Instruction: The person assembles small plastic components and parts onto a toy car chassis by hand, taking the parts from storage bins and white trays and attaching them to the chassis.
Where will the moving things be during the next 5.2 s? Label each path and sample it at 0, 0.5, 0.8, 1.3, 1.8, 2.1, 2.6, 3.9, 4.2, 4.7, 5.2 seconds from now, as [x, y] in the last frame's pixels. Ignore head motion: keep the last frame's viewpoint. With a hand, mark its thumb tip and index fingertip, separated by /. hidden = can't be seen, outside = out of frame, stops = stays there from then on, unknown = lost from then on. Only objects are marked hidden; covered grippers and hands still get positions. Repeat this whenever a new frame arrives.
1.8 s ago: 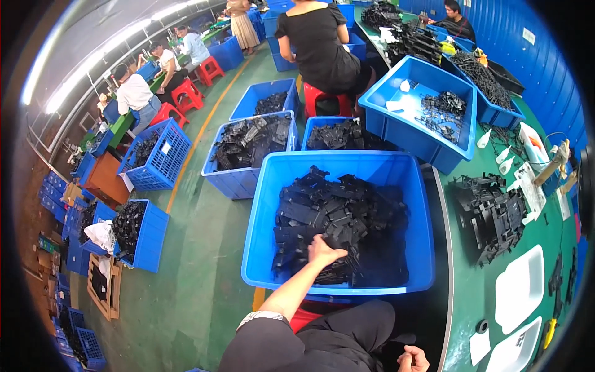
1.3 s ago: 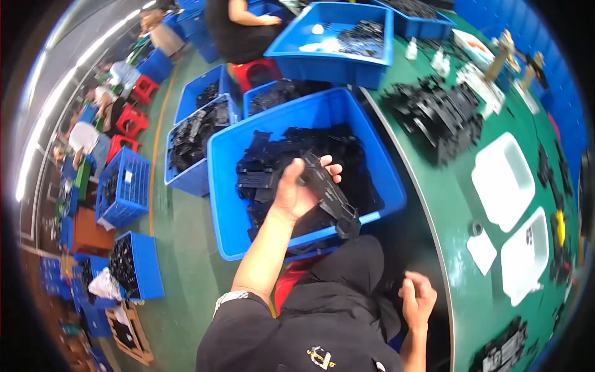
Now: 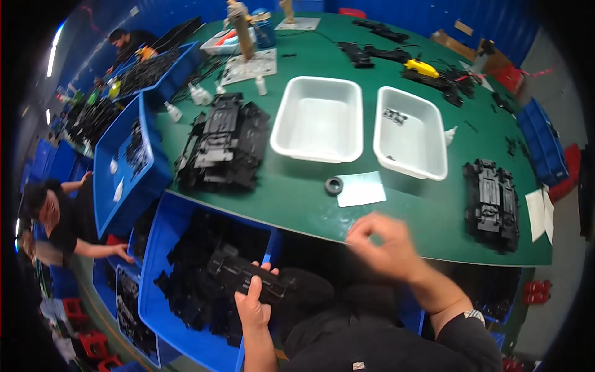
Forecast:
black toy car chassis: [249, 276] [259, 276] [267, 277] [274, 279] [262, 280] [261, 275] [267, 271] [321, 259] [331, 263] stops
small black plastic part: hidden hidden hidden hidden [393, 123] [372, 172] [359, 186] [366, 254] [361, 257] [354, 252] [353, 250]
left hand: [257, 277]/[254, 263] [258, 270]/[256, 262] [268, 272]/[270, 270] [279, 271]/[280, 269] [268, 276]/[267, 272] [268, 272]/[266, 265] [277, 271]/[276, 262] [340, 272]/[345, 258] [350, 276]/[354, 264] [350, 275]/[351, 268] [350, 274]/[350, 268]
right hand: [352, 239]/[356, 237] [421, 117]/[416, 111] [418, 121]/[415, 122] [419, 115]/[418, 114] [397, 128]/[395, 118] [379, 174]/[376, 171] [365, 186]/[362, 183] [370, 259]/[369, 257] [363, 264]/[367, 262] [358, 262]/[360, 257] [360, 261]/[359, 255]

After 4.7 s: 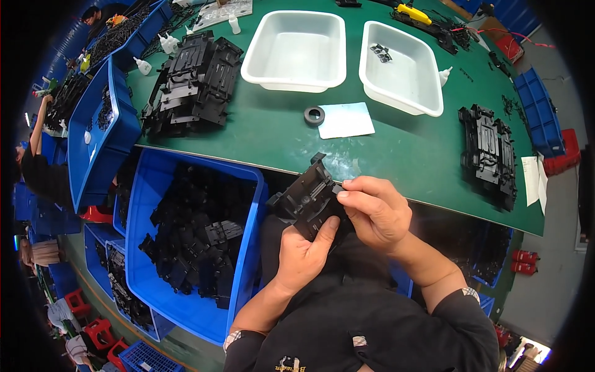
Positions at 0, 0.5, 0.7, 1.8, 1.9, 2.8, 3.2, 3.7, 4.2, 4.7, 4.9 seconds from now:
black toy car chassis: [311, 200] [313, 200] [313, 202] [302, 202] [295, 204] [286, 203] [285, 207] [285, 212] [285, 212] [300, 195] [304, 189]
small black plastic part: hidden hidden hidden hidden hidden hidden [371, 91] [338, 116] [337, 111] [344, 174] [336, 194]
left hand: [335, 218]/[336, 209] [335, 217]/[334, 210] [335, 218]/[333, 212] [318, 211]/[315, 194] [308, 210]/[307, 194] [304, 212]/[301, 195] unknown
right hand: [344, 201]/[345, 194] [346, 201]/[344, 192] [344, 198]/[342, 192] [359, 146]/[356, 137] [391, 81]/[387, 76] [399, 65]/[399, 66] [379, 92]/[372, 88] [346, 116]/[341, 113] [344, 111]/[340, 111] [352, 181]/[349, 178] [343, 199]/[342, 201]

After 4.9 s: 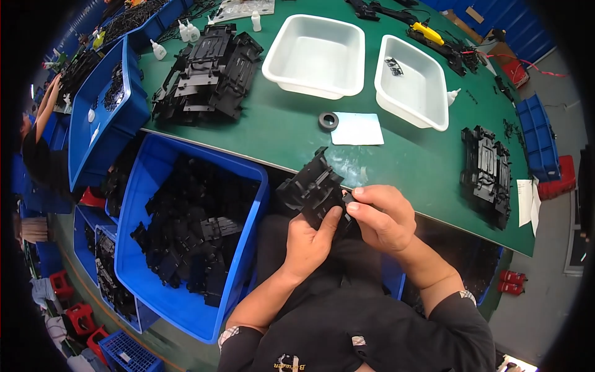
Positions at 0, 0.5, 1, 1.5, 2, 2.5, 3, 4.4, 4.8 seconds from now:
black toy car chassis: [314, 191] [321, 190] [323, 189] [326, 189] [327, 188] [326, 188] [326, 189] [381, 187] [431, 174]
small black plastic part: [348, 198] [324, 213] [318, 214] [321, 215] [320, 213] [318, 213] [318, 215] hidden hidden
left hand: [337, 209]/[340, 199] [337, 215]/[340, 204] [334, 218]/[336, 214] [335, 219]/[336, 217] [334, 218]/[336, 215] [332, 218]/[330, 210] [331, 220]/[331, 210] [375, 224]/[366, 183] [108, 115]/[104, 110]
right hand: [353, 204]/[355, 205] [329, 220]/[329, 219] [327, 223]/[326, 218] [333, 224]/[328, 218] [332, 223]/[327, 215] [330, 224]/[325, 214] [330, 218]/[323, 219] [372, 222]/[402, 170] [438, 206]/[449, 165]

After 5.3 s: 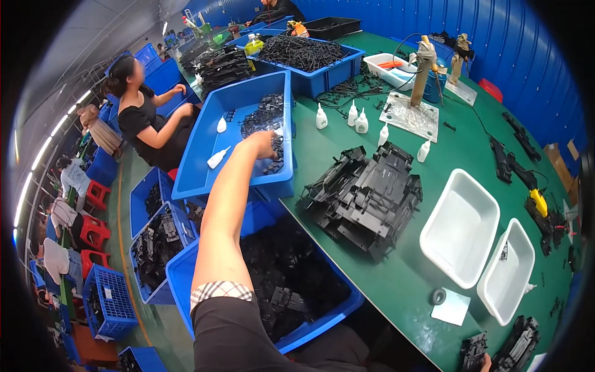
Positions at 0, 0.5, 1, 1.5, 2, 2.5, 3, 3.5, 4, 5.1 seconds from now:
black toy car chassis: [473, 353] [482, 344] stops
black plastic sprue with small parts: hidden hidden [253, 131] [247, 130] [400, 275] [427, 341] [409, 371] [416, 370] [424, 367] hidden
left hand: [274, 158]/[275, 137] [273, 146]/[275, 142] [252, 120]/[242, 109] [247, 120]/[248, 113] [388, 264]/[389, 251] [414, 346]/[421, 333] [409, 371]/[408, 367] outside outside [464, 332]/[453, 329]
right hand: outside/[487, 352] [475, 363]/[496, 338] [477, 365]/[504, 346] outside/[501, 355] [416, 347]/[430, 337] [411, 358]/[423, 349] outside outside outside [516, 368]/outside

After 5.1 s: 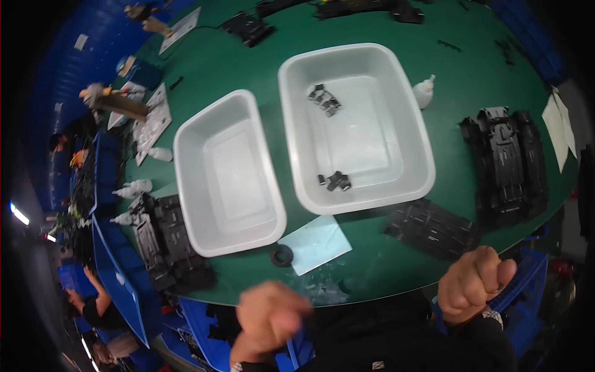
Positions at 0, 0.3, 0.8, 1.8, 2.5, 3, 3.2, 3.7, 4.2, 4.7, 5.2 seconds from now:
black plastic sprue with small parts: hidden hidden hidden hidden hidden hidden [141, 263] [117, 289] [219, 318] [267, 327] [274, 328]
black sprue strip with four tabs: hidden hidden hidden hidden hidden hidden hidden hidden [239, 284] [264, 280] [264, 280]
handful of small black plastic pieces: hidden [228, 188] [226, 201] stops
left hand: [300, 316]/[299, 307] [209, 189]/[204, 182] [95, 295]/[95, 286] [124, 273]/[125, 273] [129, 272]/[131, 270] [141, 261]/[143, 263] [139, 262]/[140, 264] [117, 292]/[115, 285] [209, 319]/[196, 303] [273, 332]/[259, 320] [269, 350]/[260, 330]
right hand: [515, 257]/[493, 291] [492, 272]/[476, 296] [390, 322]/[393, 318] [349, 297]/[372, 294] [343, 300]/[368, 296] [344, 300]/[369, 298] [341, 300]/[366, 298] [343, 298]/[366, 296] [254, 352]/[266, 347] [288, 338]/[281, 333] [290, 322]/[282, 317]

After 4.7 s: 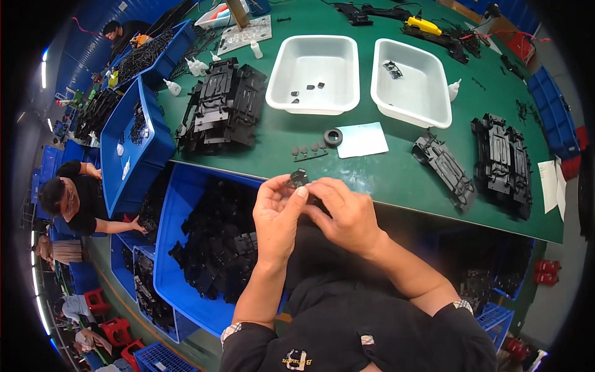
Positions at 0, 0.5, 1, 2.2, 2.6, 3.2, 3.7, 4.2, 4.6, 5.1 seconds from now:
black plastic sprue with small parts: [300, 181] [300, 193] [322, 222] [392, 184] [373, 198] [376, 202] [379, 211] [376, 212] [400, 210] [436, 169]
left hand: [303, 190]/[292, 176] [286, 212]/[281, 194] [314, 226]/[312, 232] [345, 138]/[334, 141] [376, 208]/[360, 206] [384, 221]/[372, 225] [379, 216]/[370, 214] [383, 226]/[374, 220] [400, 217]/[384, 224] [377, 181]/[383, 196]
right hand: [311, 206]/[315, 185] [317, 194]/[310, 189] [317, 232]/[320, 234] [396, 176]/[385, 190] [382, 184]/[370, 207] [378, 191]/[356, 199] [379, 193]/[355, 197] [375, 200]/[357, 198] [412, 169]/[401, 200] [457, 136]/[443, 152]

